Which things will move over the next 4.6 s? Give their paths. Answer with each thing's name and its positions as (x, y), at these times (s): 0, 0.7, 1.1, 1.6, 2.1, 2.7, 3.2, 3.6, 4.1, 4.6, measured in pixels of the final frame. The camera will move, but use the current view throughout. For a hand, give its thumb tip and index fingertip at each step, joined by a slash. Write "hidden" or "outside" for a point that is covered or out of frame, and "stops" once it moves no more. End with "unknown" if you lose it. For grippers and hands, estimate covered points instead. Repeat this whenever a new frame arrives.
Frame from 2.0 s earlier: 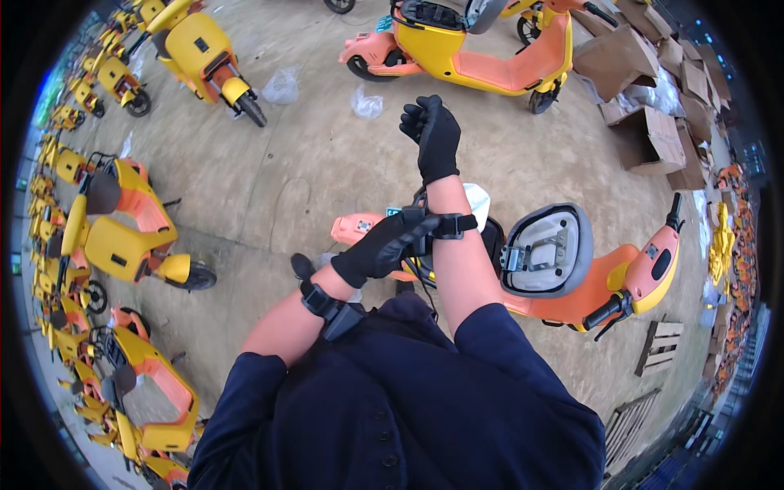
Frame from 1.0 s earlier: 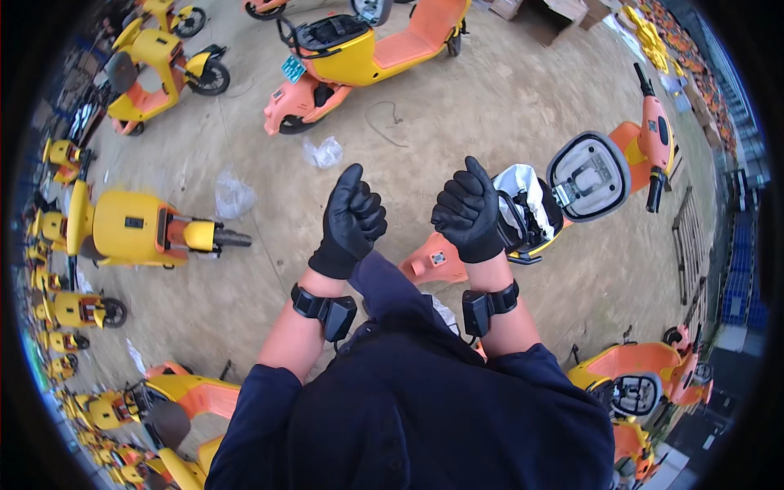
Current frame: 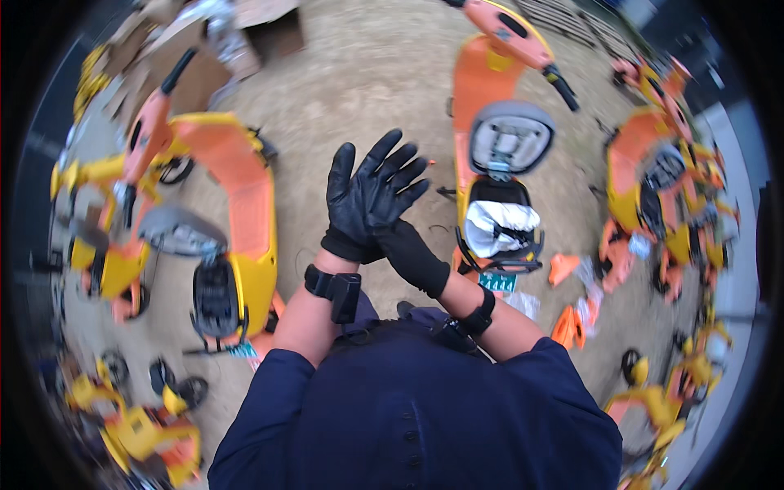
silver and gray seat cover: (500, 227) (496, 228) (491, 231) (551, 182) (496, 94) (486, 48) (469, 70) (494, 76) (506, 84) (481, 80)
left hand: (348, 147)/(399, 133) (391, 130)/(387, 154) (413, 140)/(422, 141) (507, 122)/(523, 159) (457, 82)/(462, 77) (453, 41)/(466, 30) (440, 60)/(467, 56) (470, 51)/(466, 41) (445, 87)/(466, 86) (445, 38)/(442, 36)
right hand: (372, 219)/(359, 220) (515, 228)/(507, 233) (511, 235)/(511, 238) (566, 162)/(557, 152) (538, 129)/(547, 123) (490, 94)/(534, 61) (509, 97)/(521, 82) (528, 96)/(545, 103) (547, 114)/(549, 104) (524, 109)/(536, 104)

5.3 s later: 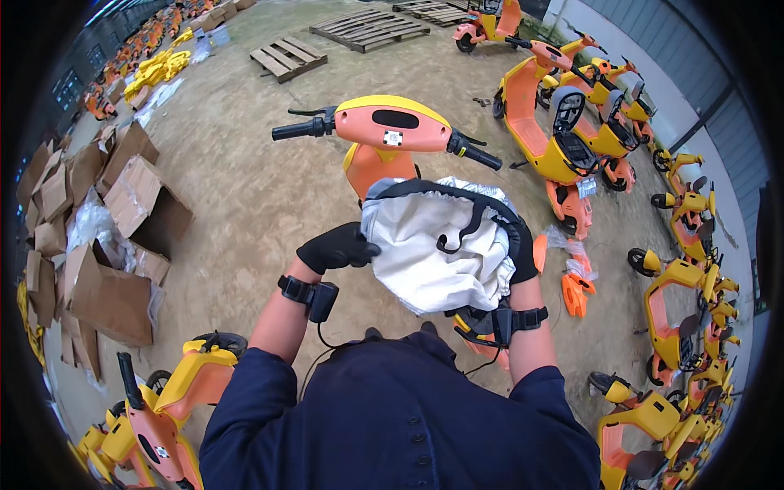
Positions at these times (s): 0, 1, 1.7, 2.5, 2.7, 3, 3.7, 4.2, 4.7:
silver and gray seat cover: (439, 245) (422, 204) (414, 207) (393, 206) (413, 213) (427, 203) (432, 205) (447, 191) (415, 223)
left hand: (379, 264)/(389, 240) (357, 170)/(361, 152) (407, 235)/(414, 213) (345, 181)/(337, 179) (355, 188)/(344, 182) (373, 195)/(361, 167) (359, 181)/(348, 179) (394, 187)/(395, 169) (359, 167)/(361, 158)
right hand: (494, 223)/(489, 207) (463, 235)/(476, 210) (473, 226)/(476, 202) (424, 278)/(432, 249) (450, 287)/(456, 241) (484, 237)/(489, 215) (496, 244)/(500, 228) (488, 225)/(527, 183) (471, 221)/(478, 207)

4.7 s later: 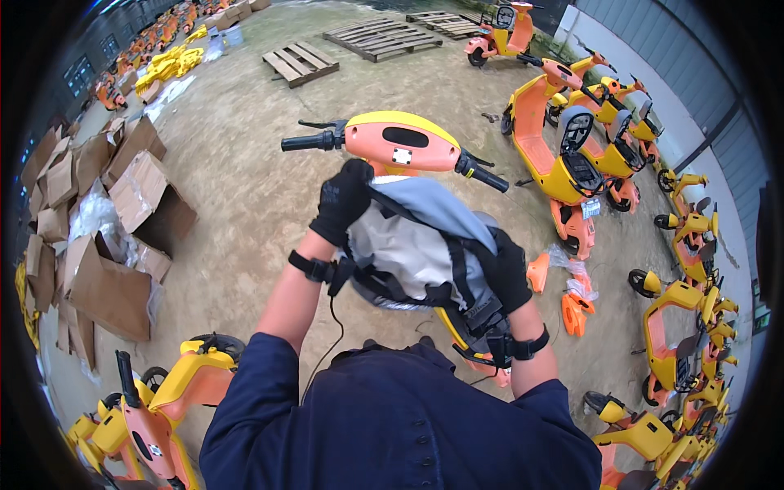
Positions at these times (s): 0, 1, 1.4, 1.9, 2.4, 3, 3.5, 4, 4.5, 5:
silver and gray seat cover: (419, 243) (372, 280) (401, 260) (419, 263) (435, 283) (420, 266) (420, 270) (406, 272) (401, 232) (344, 245)
left hand: (366, 183)/(368, 175) (355, 196)/(357, 175) (312, 208)/(352, 212) (335, 222)/(342, 221) (391, 251)/(402, 229) (336, 188)/(346, 200) (319, 209)/(341, 212) (311, 203)/(330, 214) (324, 188)/(349, 184) (275, 197)/(304, 192)
right hand: (474, 244)/(482, 230) (458, 281)/(442, 272) (482, 246)/(462, 235) (521, 243)/(495, 233) (495, 271)/(491, 244) (541, 261)/(476, 248) (532, 255)/(529, 248) (508, 251)/(490, 244) (481, 257)/(452, 242) (515, 255)/(498, 258)

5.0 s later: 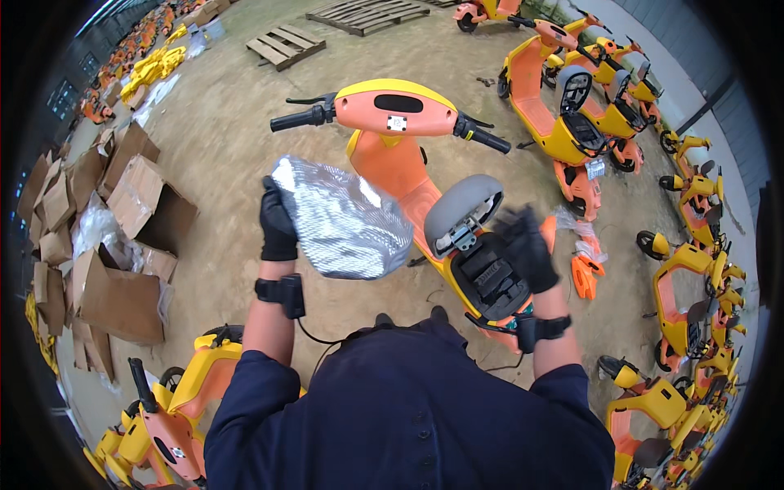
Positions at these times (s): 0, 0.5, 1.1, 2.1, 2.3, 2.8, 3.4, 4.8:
silver and gray seat cover: (343, 220) (388, 194) (421, 213) (454, 242) (471, 234) (419, 255) (421, 274) (407, 303)
left hand: (268, 180)/(297, 171) (292, 223)/(306, 218) (347, 198)/(344, 202) (410, 226)/(426, 221) (414, 284)/(424, 271) (368, 304)/(395, 308) (357, 270)/(359, 260) (376, 302)/(382, 295)
right hand: (520, 217)/(503, 221) (470, 198)/(455, 194) (513, 209)/(504, 218) (538, 246)/(536, 227) (529, 246)/(524, 224) (427, 268)/(413, 263) (495, 227)/(492, 228) (439, 284)/(442, 274)

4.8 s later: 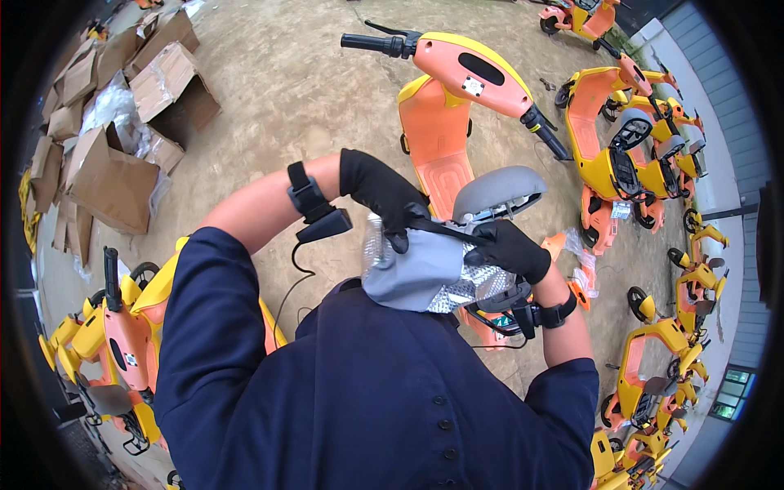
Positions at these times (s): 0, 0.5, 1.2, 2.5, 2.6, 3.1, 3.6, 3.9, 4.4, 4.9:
silver and gray seat cover: (431, 267) (442, 248) (464, 218) (349, 266) (350, 284) (427, 274) (527, 300) (531, 307) (497, 281) (492, 276)
gray hinged scooter seat: (499, 195) (499, 195) (499, 195) (480, 203) (484, 219) (482, 271) (476, 241) stops
left hand: (406, 256)/(410, 250) (390, 219)/(417, 208) (416, 120)/(438, 145) (344, 261)/(343, 231) (342, 265)/(339, 240) (415, 296)/(405, 256) (513, 311)/(533, 264) (475, 297)/(477, 287) (457, 239)/(456, 244) (448, 237)/(449, 239)
right hand: (467, 259)/(470, 250) (526, 214)/(509, 216) (577, 194)/(556, 173) (525, 188)/(527, 189) (524, 235)/(527, 205) (518, 288)/(527, 274) (535, 282)/(522, 281) (574, 275)/(568, 276) (517, 228)/(517, 232) (509, 228)/(506, 226)

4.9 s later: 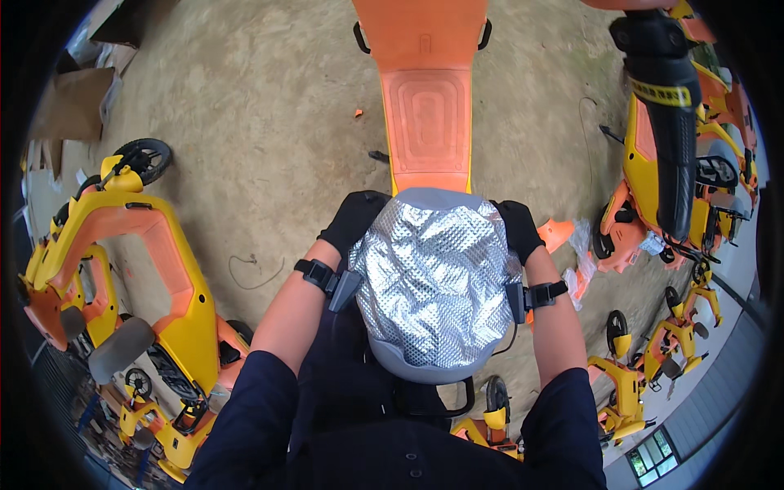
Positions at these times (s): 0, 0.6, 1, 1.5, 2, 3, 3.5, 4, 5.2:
silver and gray seat cover: (434, 279) (439, 285) (441, 290) (443, 292) (443, 291) (440, 302) (438, 296) (437, 294) (432, 286)
left hand: (383, 200)/(388, 201) (378, 215)/(377, 215) (377, 219)/(386, 216) (379, 229)/(385, 228) (382, 242)/(387, 223) (364, 269)/(367, 260) (368, 261)/(374, 256) (368, 253)/(371, 251) (403, 295)/(378, 254)
right hand: (492, 211)/(489, 205) (492, 218)/(491, 218) (494, 222)/(492, 218) (497, 229)/(490, 220) (506, 230)/(502, 220) (515, 259)/(516, 241) (511, 265)/(511, 252) (515, 279)/(514, 265) (459, 321)/(484, 270)

